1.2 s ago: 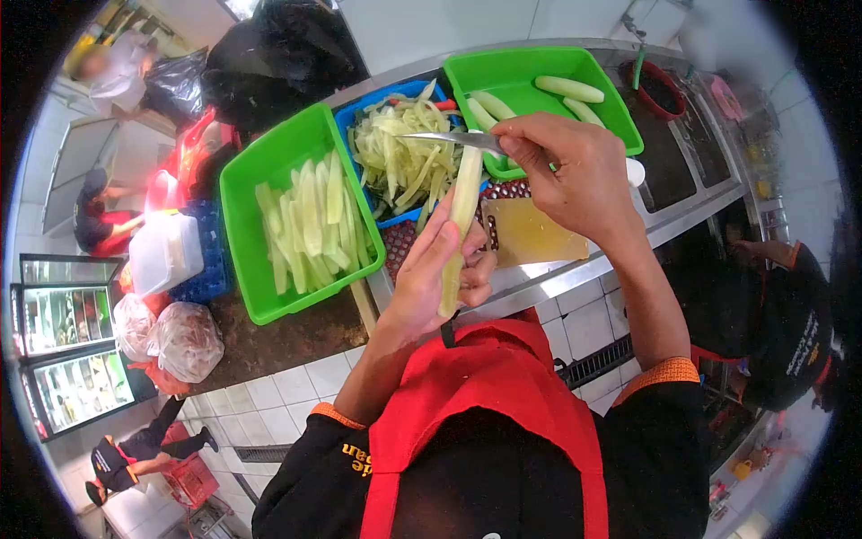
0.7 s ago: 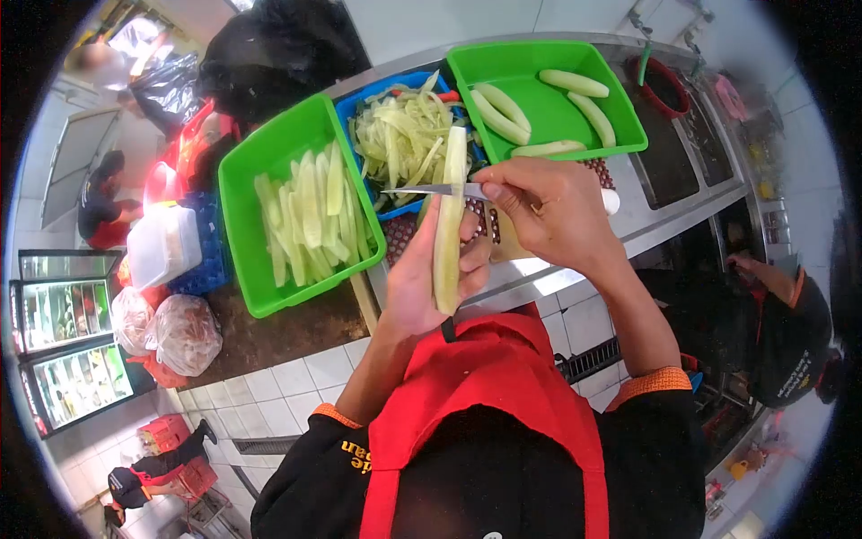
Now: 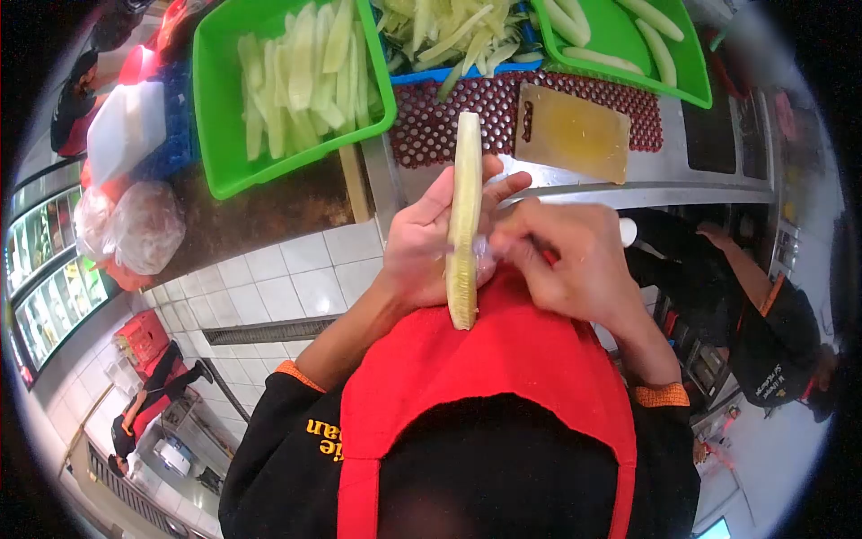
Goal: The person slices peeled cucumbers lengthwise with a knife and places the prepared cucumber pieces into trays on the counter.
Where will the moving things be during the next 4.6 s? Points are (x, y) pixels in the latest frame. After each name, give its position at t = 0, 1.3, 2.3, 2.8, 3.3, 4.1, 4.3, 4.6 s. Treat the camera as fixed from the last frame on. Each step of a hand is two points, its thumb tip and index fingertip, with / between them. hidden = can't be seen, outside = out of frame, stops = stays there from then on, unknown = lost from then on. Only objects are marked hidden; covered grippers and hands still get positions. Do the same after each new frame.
white-handled kitchen knife: (496, 247) outside (633, 93) (653, 201) (677, 213) (747, 67) (725, 43) (688, 43)
long cucumber wedge: (465, 220) outside (317, 48) hidden hidden hidden hidden hidden
whole peeled cucumber with a brown blemish: (602, 61) (602, 61) (602, 61) (602, 61) (616, 68) (664, 58) (665, 98) (643, 125)
left hand: (445, 165)/(500, 161) outside (264, 7)/(266, 8) outside (642, 80)/(631, 64) (686, 32)/(677, 33) (668, 68)/(643, 50) (653, 111)/(634, 71)
right hand: (506, 235)/(519, 231) outside (603, 20)/(590, 27) (653, 198)/(645, 184) (672, 225)/(670, 208) (736, 82)/(728, 70) (716, 73)/(705, 46) (675, 81)/(674, 59)

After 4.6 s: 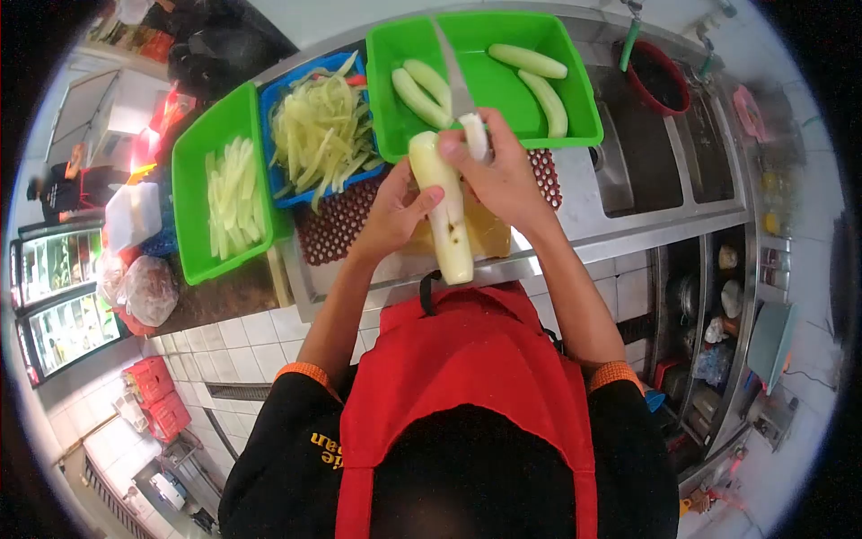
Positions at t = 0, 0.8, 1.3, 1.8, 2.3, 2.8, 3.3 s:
white-handled kitchen knife: (462, 97) (411, 195) (404, 174) (408, 171) (363, 169) (380, 162) (385, 171)
whole peeled cucumber with a brown blemish: (443, 206) (340, 72) (330, 63) (332, 76) (320, 84) (326, 89) (338, 105)
left hand: (442, 190)/(435, 153) (234, 44)/(328, 26) (199, 32)/(309, 4) (197, 44)/(321, 19) (168, 9)/outside (190, 22)/outside (218, 32)/(261, 15)
right hand: (437, 155)/(457, 124) (400, 246)/(418, 232) (389, 225)/(406, 220) (393, 206)/(401, 179) (373, 220)/(381, 193) (378, 211)/(382, 183) (382, 211)/(383, 180)

